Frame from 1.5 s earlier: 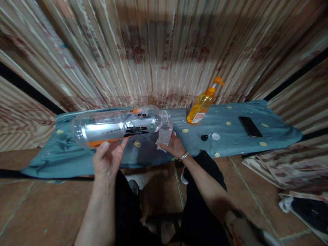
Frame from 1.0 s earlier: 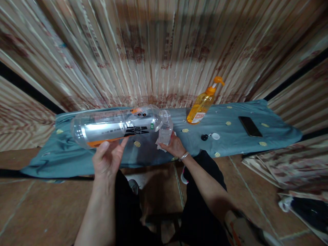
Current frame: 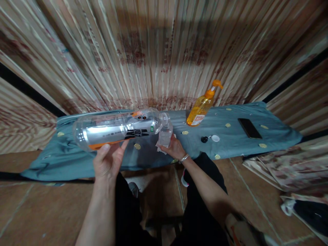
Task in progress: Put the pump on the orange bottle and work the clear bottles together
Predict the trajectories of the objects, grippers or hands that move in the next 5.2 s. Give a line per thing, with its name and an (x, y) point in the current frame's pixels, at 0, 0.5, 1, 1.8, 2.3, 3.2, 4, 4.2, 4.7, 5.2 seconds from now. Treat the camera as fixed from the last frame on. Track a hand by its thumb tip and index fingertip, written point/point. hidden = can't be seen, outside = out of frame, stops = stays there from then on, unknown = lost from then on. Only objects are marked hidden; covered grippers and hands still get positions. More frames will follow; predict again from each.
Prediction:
left hand: (110, 143)/(106, 138) (110, 143)/(105, 137) (110, 143)/(107, 136) (109, 142)/(105, 131) (109, 142)/(104, 131) (109, 141)/(107, 133) (109, 141)/(105, 130) (109, 141)/(105, 131) (109, 142)/(105, 133) (110, 142)/(104, 134)

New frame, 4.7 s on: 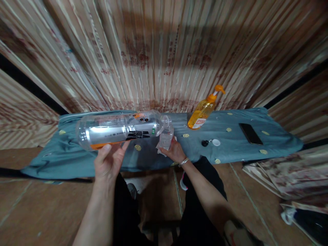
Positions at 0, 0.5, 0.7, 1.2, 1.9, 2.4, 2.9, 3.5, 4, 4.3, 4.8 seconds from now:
left hand: (112, 143)/(107, 133) (112, 143)/(107, 135) (112, 143)/(107, 133) (112, 143)/(108, 137) (112, 144)/(108, 138) (112, 143)/(108, 136) (111, 143)/(108, 135) (111, 143)/(108, 136) (111, 143)/(108, 139) (111, 142)/(107, 136) (111, 143)/(108, 140)

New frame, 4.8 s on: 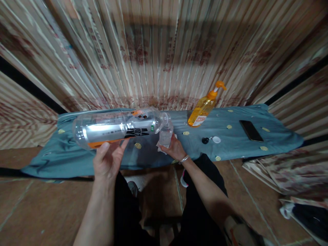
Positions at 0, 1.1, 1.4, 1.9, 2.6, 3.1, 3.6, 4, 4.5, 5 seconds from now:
left hand: (110, 141)/(107, 138) (109, 142)/(106, 139) (109, 142)/(105, 135) (110, 141)/(105, 133) (109, 141)/(105, 132) (110, 140)/(106, 130) (109, 141)/(105, 131) (109, 141)/(106, 135) (109, 142)/(108, 140) (109, 142)/(106, 138)

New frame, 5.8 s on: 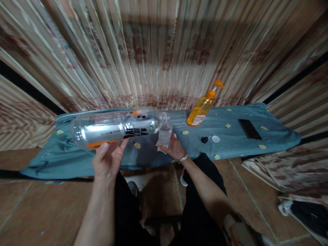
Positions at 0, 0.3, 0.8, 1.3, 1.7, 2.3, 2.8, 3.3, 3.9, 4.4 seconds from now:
left hand: (108, 142)/(106, 135) (109, 141)/(106, 136) (109, 141)/(105, 135) (109, 141)/(105, 135) (109, 141)/(105, 134) (108, 142)/(105, 136) (109, 142)/(105, 135) (109, 142)/(104, 136) (110, 142)/(105, 134) (110, 142)/(104, 128)

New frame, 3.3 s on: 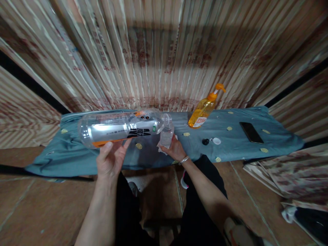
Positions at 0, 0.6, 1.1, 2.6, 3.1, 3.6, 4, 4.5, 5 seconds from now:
left hand: (113, 141)/(108, 135) (114, 141)/(109, 133) (114, 140)/(108, 127) (113, 140)/(107, 128) (113, 141)/(110, 134) (113, 141)/(108, 133) (113, 141)/(109, 138) (113, 141)/(108, 135) (112, 140)/(108, 134)

